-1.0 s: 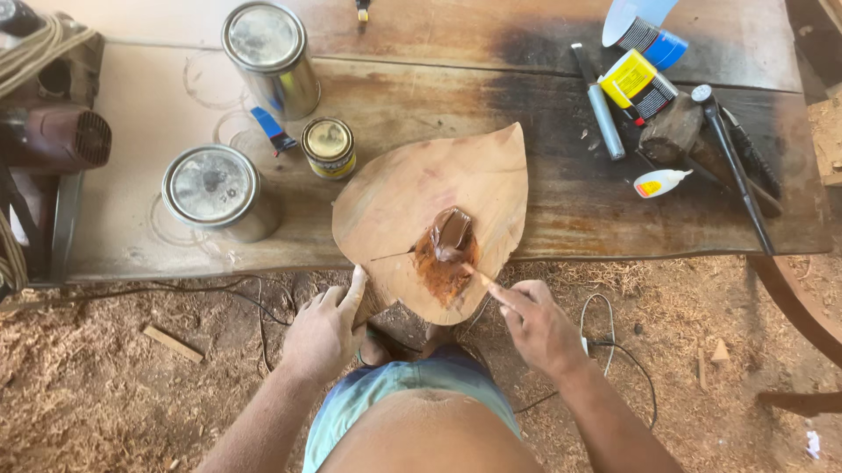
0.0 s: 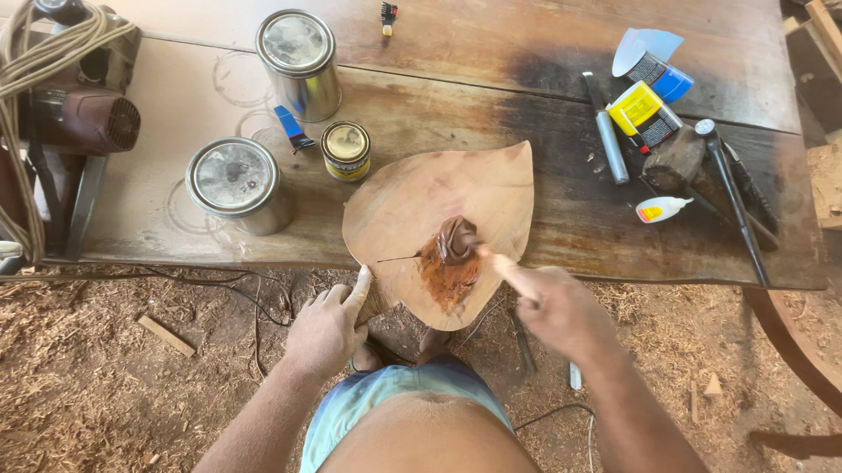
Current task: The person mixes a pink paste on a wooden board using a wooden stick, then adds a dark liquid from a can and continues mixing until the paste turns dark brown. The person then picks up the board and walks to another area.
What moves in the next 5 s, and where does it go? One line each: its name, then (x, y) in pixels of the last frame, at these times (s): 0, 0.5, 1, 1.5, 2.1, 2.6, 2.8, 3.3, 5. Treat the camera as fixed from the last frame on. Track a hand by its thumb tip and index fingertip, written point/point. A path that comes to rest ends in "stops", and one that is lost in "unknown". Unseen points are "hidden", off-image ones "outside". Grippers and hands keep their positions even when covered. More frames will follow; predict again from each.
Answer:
leaf-shaped wooden board: (441, 233) (443, 237) (442, 238) (441, 240) (442, 242) (482, 270) (500, 288) (561, 337) outside
wooden mixing stick: (492, 259) (499, 275) (519, 264) (498, 250) (528, 290) (511, 359) (524, 381) outside hidden
left hand: (361, 330)/(361, 265) (362, 330)/(363, 267) (361, 330)/(361, 268) (367, 329)/(354, 282) (366, 337)/(358, 314) (388, 374)/(387, 310) (422, 364)/(427, 316) (485, 378)/(498, 353) outside
right hand: (516, 303)/(513, 297) (526, 302)/(511, 278) (546, 284)/(526, 265) (526, 250)/(501, 242) (548, 308)/(531, 288) (531, 410)/(525, 370) (542, 437)/(540, 402) outside outside

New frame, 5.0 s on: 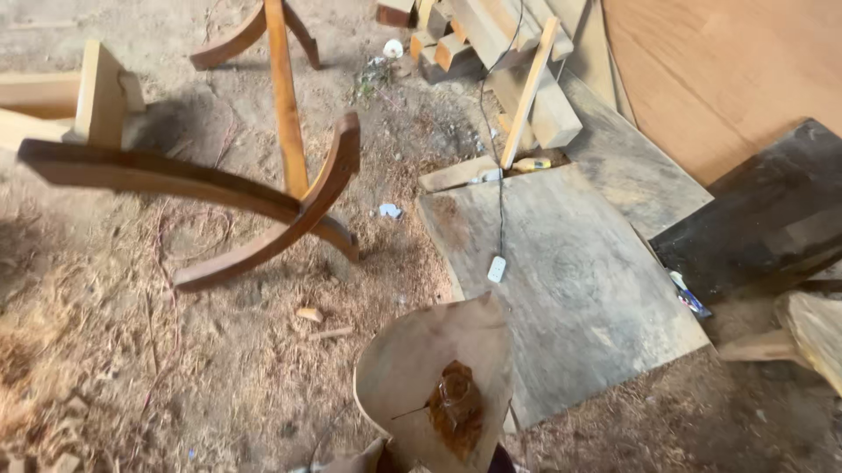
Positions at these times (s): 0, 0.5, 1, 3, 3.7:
leaf-shaped wooden board: (437, 381) (480, 178) (441, 57) outside outside
left hand: (383, 455)/(389, 425) (458, 235)/(447, 223) (442, 105)/(425, 100) (332, 6)/(317, 9) outside

